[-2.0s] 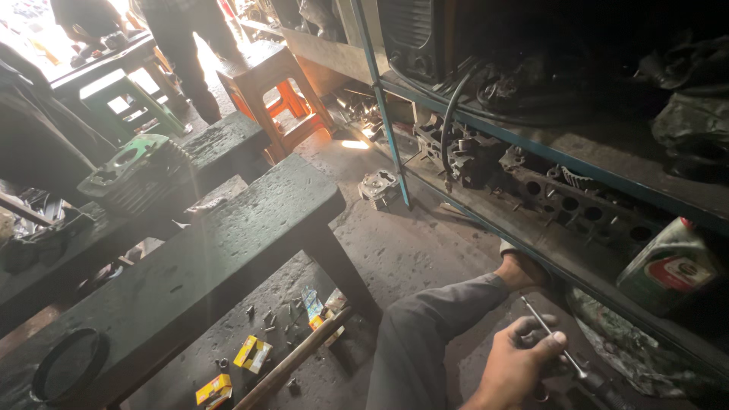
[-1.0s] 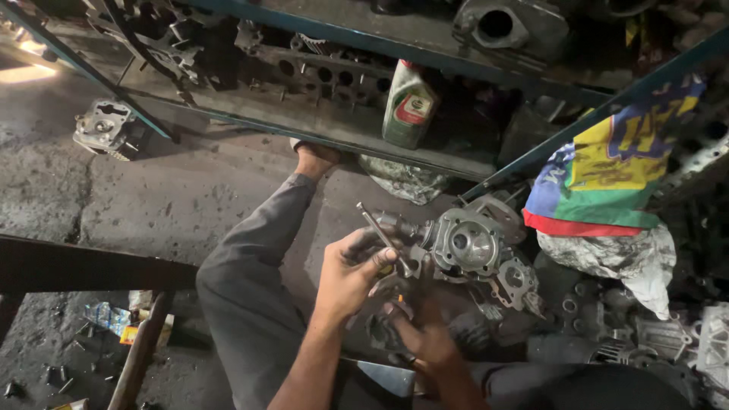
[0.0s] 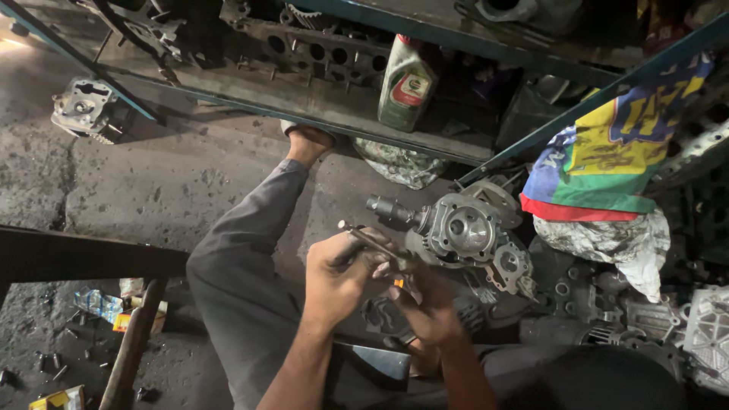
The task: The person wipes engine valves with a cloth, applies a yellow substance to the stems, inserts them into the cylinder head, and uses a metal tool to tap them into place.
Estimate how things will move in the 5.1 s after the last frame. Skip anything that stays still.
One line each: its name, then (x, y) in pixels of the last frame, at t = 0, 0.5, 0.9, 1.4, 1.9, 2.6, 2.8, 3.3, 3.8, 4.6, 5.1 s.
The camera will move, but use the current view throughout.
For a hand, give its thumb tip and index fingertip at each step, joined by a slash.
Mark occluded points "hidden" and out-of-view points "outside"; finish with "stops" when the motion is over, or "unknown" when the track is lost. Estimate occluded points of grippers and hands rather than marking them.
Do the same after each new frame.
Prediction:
steel engine valve: (375, 245) (374, 246) (373, 242) (338, 221) (335, 219) (348, 218) (353, 216) (352, 214) (352, 215) (363, 221) (367, 235)
left hand: (381, 253)/(386, 245) (377, 256)/(384, 247) (373, 250)/(380, 241) (348, 223)/(341, 218) (345, 220)/(340, 217) (357, 217)/(350, 211) (359, 217)/(352, 207) (358, 216)/(350, 202) (360, 221)/(354, 206) (371, 232)/(368, 209) (374, 245)/(376, 236)
right hand: (398, 291)/(401, 257) (400, 286)/(402, 259) (403, 284)/(414, 255) (382, 204)/(371, 185) (387, 218)/(378, 201) (385, 227)/(375, 208) (384, 230)/(373, 210) (383, 229)/(373, 210) (386, 229)/(380, 215) (379, 272)/(375, 259) (371, 287)/(387, 253)

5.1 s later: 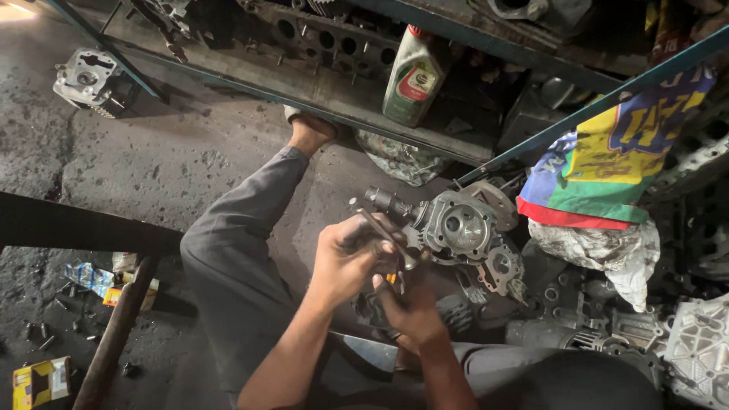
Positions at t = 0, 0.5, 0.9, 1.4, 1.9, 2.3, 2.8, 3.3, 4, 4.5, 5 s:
steel engine valve: (383, 232) (378, 238) (376, 235) (387, 241) (382, 237) (377, 235) (379, 236) (363, 229) (365, 206) (372, 209) (362, 202)
left hand: (389, 243)/(391, 235) (379, 245)/(389, 240) (390, 250)/(388, 242) (397, 253)/(396, 247) (395, 249)/(391, 242) (396, 247)/(388, 240) (396, 247)/(387, 240) (381, 237)/(374, 232) (381, 211)/(368, 214) (386, 218)/(375, 219) (372, 209)/(356, 212)
right hand: (376, 286)/(396, 253) (396, 281)/(406, 262) (387, 280)/(389, 254) (407, 277)/(431, 244) (400, 273)/(393, 253) (399, 270)/(400, 247) (397, 271)/(402, 245) (395, 295)/(383, 276) (441, 301)/(481, 276) (453, 298)/(484, 270) (415, 306)/(424, 269)

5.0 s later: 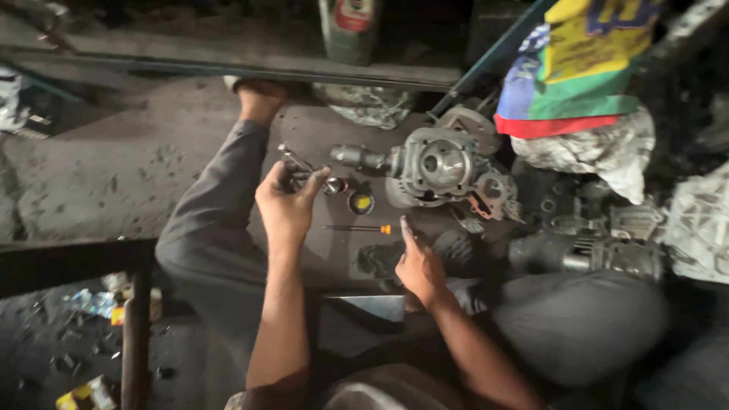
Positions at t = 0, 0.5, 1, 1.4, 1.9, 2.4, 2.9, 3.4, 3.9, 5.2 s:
steel engine valve: (310, 167) (271, 171) (253, 167) (253, 166) (253, 165) (236, 175) (251, 221) (266, 228) (281, 223) (269, 177)
left hand: (324, 173)/(308, 181) (283, 170)/(276, 178) (266, 162)/(259, 173) (266, 162)/(259, 172) (265, 161)/(258, 171) (250, 172)/(242, 172) (270, 228)/(257, 207) (286, 235)/(276, 214) (295, 231)/(286, 213) (276, 176)/(272, 177)
right hand: (404, 253)/(403, 215) (357, 220)/(345, 193) (356, 215)/(342, 192) (355, 214)/(340, 190) (356, 214)/(340, 189) (330, 233)/(309, 179) (366, 272)/(316, 218) (373, 273)/(321, 223) (375, 268)/(324, 221) (371, 265)/(364, 256)

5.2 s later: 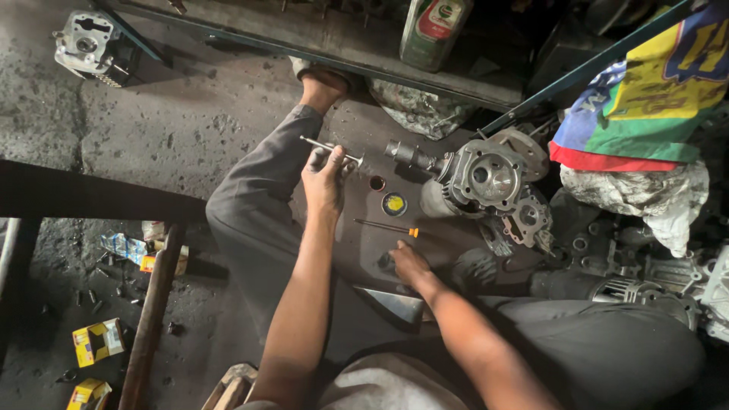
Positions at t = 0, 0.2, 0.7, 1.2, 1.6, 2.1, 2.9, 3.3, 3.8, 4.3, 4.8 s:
steel engine valve: (333, 150) (335, 150) (337, 157) (335, 153) (340, 154) (343, 159) (360, 170) (383, 181) (387, 181) (366, 178) (359, 178)
left hand: (340, 151)/(335, 151) (344, 154)/(337, 145) (344, 162)/(339, 150) (328, 160)/(329, 150) (336, 160)/(333, 149) (339, 160)/(340, 154) (352, 166)/(359, 159) (377, 173)/(383, 172) (384, 180)/(388, 172) (362, 186)/(365, 163) (355, 187)/(357, 161)
right hand: (396, 262)/(391, 251) (398, 247)/(399, 250) (394, 263)/(395, 250) (398, 265)/(398, 255) (396, 261)/(396, 252) (395, 260)/(398, 254) (392, 191)/(422, 193) (388, 192)/(422, 191) (395, 188)/(424, 194) (400, 210)/(407, 213) (398, 259)/(393, 254)

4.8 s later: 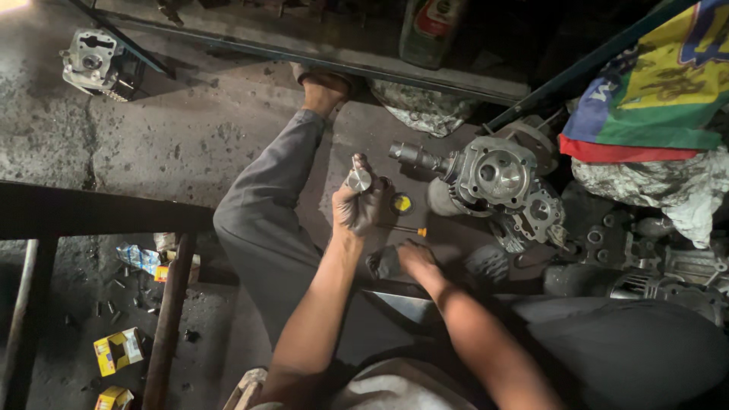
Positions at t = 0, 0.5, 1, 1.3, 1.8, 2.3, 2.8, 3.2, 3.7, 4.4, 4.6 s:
steel engine valve: (359, 177) (351, 171) (342, 162) (349, 164) stops
dirty grey cloth rag: (387, 262) (402, 263) (379, 239) (356, 220) (362, 197) (363, 196) (362, 193) stops
left hand: (356, 186)/(357, 159) (348, 182)/(346, 157) (334, 170)/(334, 152) (339, 166)/(339, 152) (351, 174)/(343, 157) (342, 161)/(359, 164) (347, 171)/(350, 161) (346, 176)/(344, 160) (331, 164)/(346, 163) (340, 160)/(351, 165) (340, 160)/(353, 166)
right hand: (404, 255)/(398, 249) (401, 259)/(399, 246) (377, 223)/(377, 219) (369, 214)/(367, 198) (367, 219)/(366, 196) (368, 216)/(366, 187) (367, 216)/(367, 195) stops

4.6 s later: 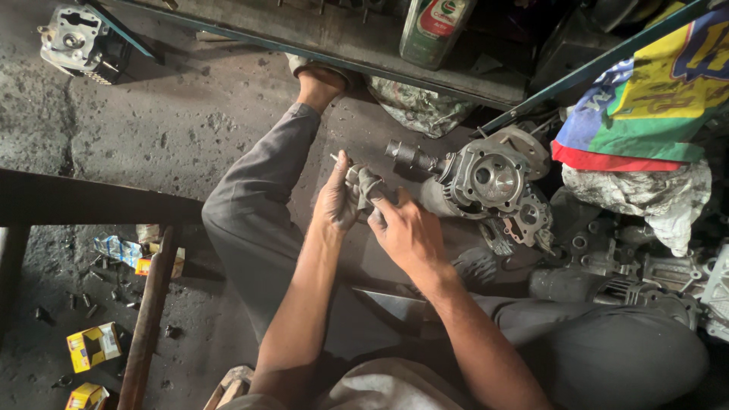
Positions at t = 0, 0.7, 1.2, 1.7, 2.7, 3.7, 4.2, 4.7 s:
steel engine valve: (345, 165) (345, 165) (348, 166) (339, 170) (381, 185) (541, 172) (522, 169) (516, 160)
dirty grey cloth rag: (367, 187) (366, 191) (368, 186) (384, 257) (389, 256) (403, 236) stops
left hand: (340, 156)/(353, 164) (341, 157)/(350, 166) (346, 157)/(355, 163) (321, 157)/(336, 159) (390, 193)/(383, 183) (411, 233)/(408, 221) (403, 239)/(403, 231) (405, 240)/(407, 231)
right hand: (373, 215)/(370, 192) (371, 215)/(369, 198) (370, 215)/(372, 202) (382, 258)/(384, 250) (405, 191)/(417, 167) (545, 180)/(570, 175) (519, 179)/(540, 176) (514, 174)/(526, 162)

